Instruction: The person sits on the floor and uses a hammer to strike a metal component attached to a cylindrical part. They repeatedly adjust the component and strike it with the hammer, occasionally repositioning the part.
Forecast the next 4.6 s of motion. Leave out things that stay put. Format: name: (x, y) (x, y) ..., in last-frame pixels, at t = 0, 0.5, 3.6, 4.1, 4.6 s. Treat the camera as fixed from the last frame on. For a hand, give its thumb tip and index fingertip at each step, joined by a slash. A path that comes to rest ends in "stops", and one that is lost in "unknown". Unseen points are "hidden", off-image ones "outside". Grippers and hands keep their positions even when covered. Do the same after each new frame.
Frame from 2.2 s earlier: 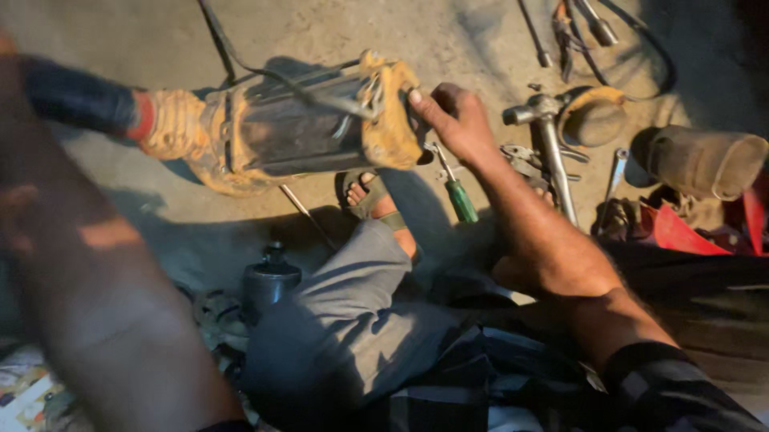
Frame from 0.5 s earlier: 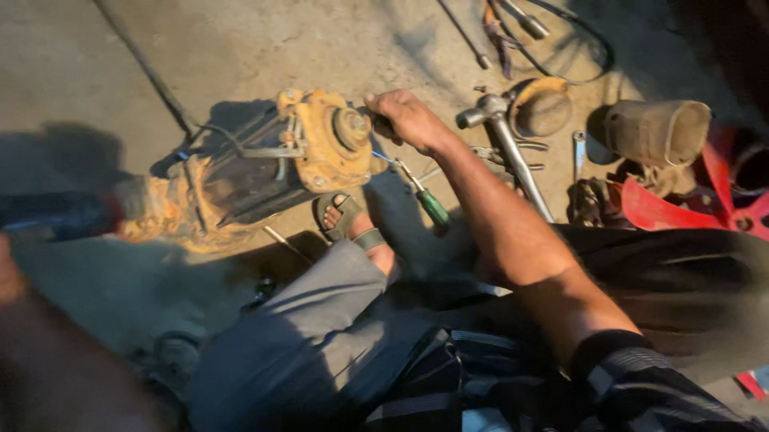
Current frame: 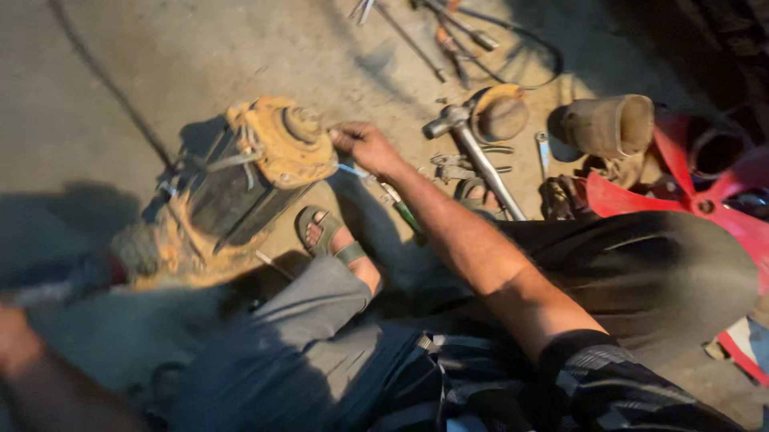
rusty cylindrical pump with black pipe and cord: (234, 198) (247, 180) hidden (251, 184) (261, 180)
round rusty end cap: (499, 114) (499, 114) (499, 114) (379, 100) (347, 129)
right hand: (331, 137)/(328, 139) (355, 132)/(350, 122) (415, 129)/(436, 117) (388, 120)/(399, 108) (359, 150)/(367, 135)

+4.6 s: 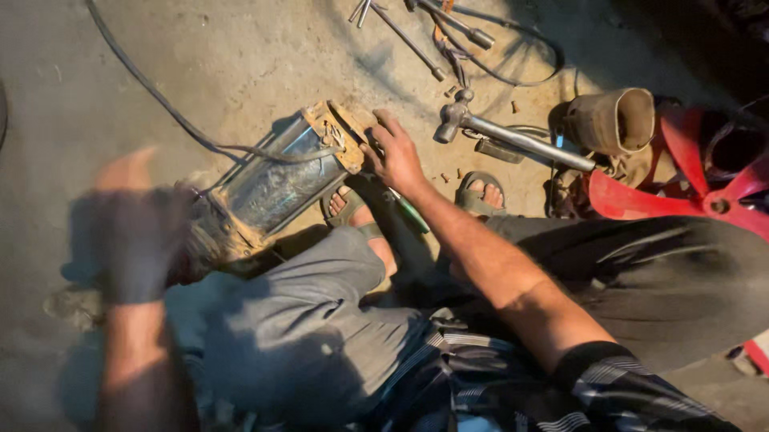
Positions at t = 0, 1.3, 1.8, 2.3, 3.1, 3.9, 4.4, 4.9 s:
round rusty end cap: (352, 126) (339, 122) (343, 116) (342, 121) (342, 115) stops
left hand: (186, 187)/(147, 163) (343, 130)/(348, 101) (337, 124)/(343, 79) (327, 99)/(335, 91) (327, 102)/(331, 82) (331, 97)/(338, 87) (330, 99)/(339, 91) (349, 77)/(344, 105)
right hand: (364, 144)/(371, 130) (398, 151)/(402, 149) (364, 140)/(357, 104) (362, 133)/(346, 96) (352, 121)/(344, 91) (359, 116)/(346, 92) (355, 111)/(345, 93) (348, 115)/(346, 100)

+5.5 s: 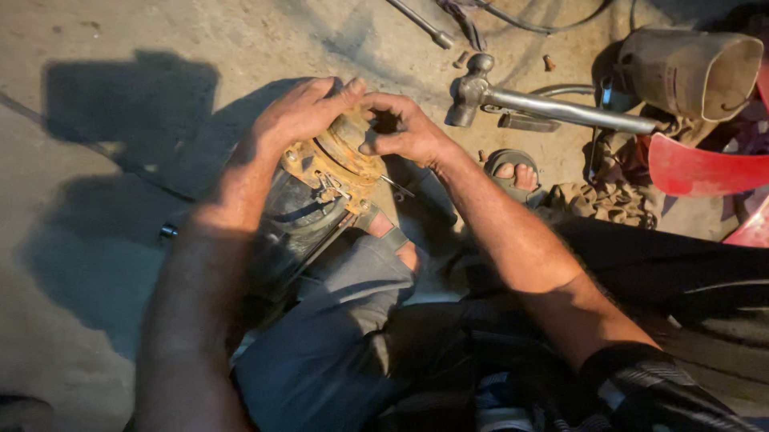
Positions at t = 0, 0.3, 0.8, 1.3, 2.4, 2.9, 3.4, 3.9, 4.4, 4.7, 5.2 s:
rusty cylindrical pump with black pipe and cord: (292, 222) (290, 218) (291, 227) (291, 221) (284, 227) (281, 230) (281, 234) (283, 230) (285, 227) stops
left hand: (360, 88)/(340, 87) (366, 96)/(353, 93) (366, 160)/(373, 116) (364, 162)/(372, 127) (359, 157)/(373, 129) (367, 157)/(372, 127) (370, 163)/(375, 129) (369, 166)/(376, 129) (372, 150)/(375, 126) (374, 140)/(372, 124) (378, 152)/(374, 123)
right hand: (373, 150)/(357, 112) (378, 155)/(357, 112) (386, 154)/(373, 127) (476, 180)/(485, 160) (380, 164)/(384, 161) (382, 168)/(381, 161) (389, 169)/(382, 165) (389, 171)/(382, 167) (382, 168)/(382, 167) (381, 161)/(384, 166) (381, 162)/(384, 164)

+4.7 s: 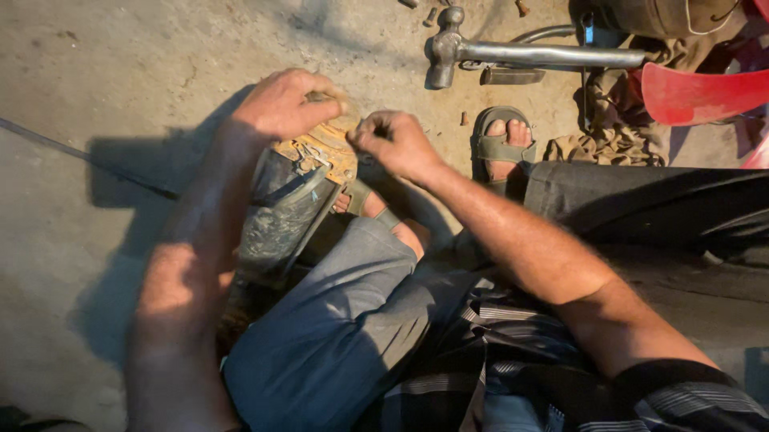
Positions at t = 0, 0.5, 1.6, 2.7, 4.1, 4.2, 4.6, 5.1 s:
left hand: (341, 113)/(338, 97) (348, 124)/(340, 96) (345, 116)/(341, 100) (347, 126)/(337, 105) (353, 109)/(348, 97) (352, 112)/(347, 100) (353, 110)/(344, 97) (346, 61)/(333, 57)
right hand: (354, 134)/(360, 139) (356, 136)/(361, 137) (355, 134)/(365, 144) (351, 140)/(361, 148) (347, 139)/(367, 141) (349, 142)/(369, 145) (348, 144)/(360, 141) (459, 122)/(457, 105)

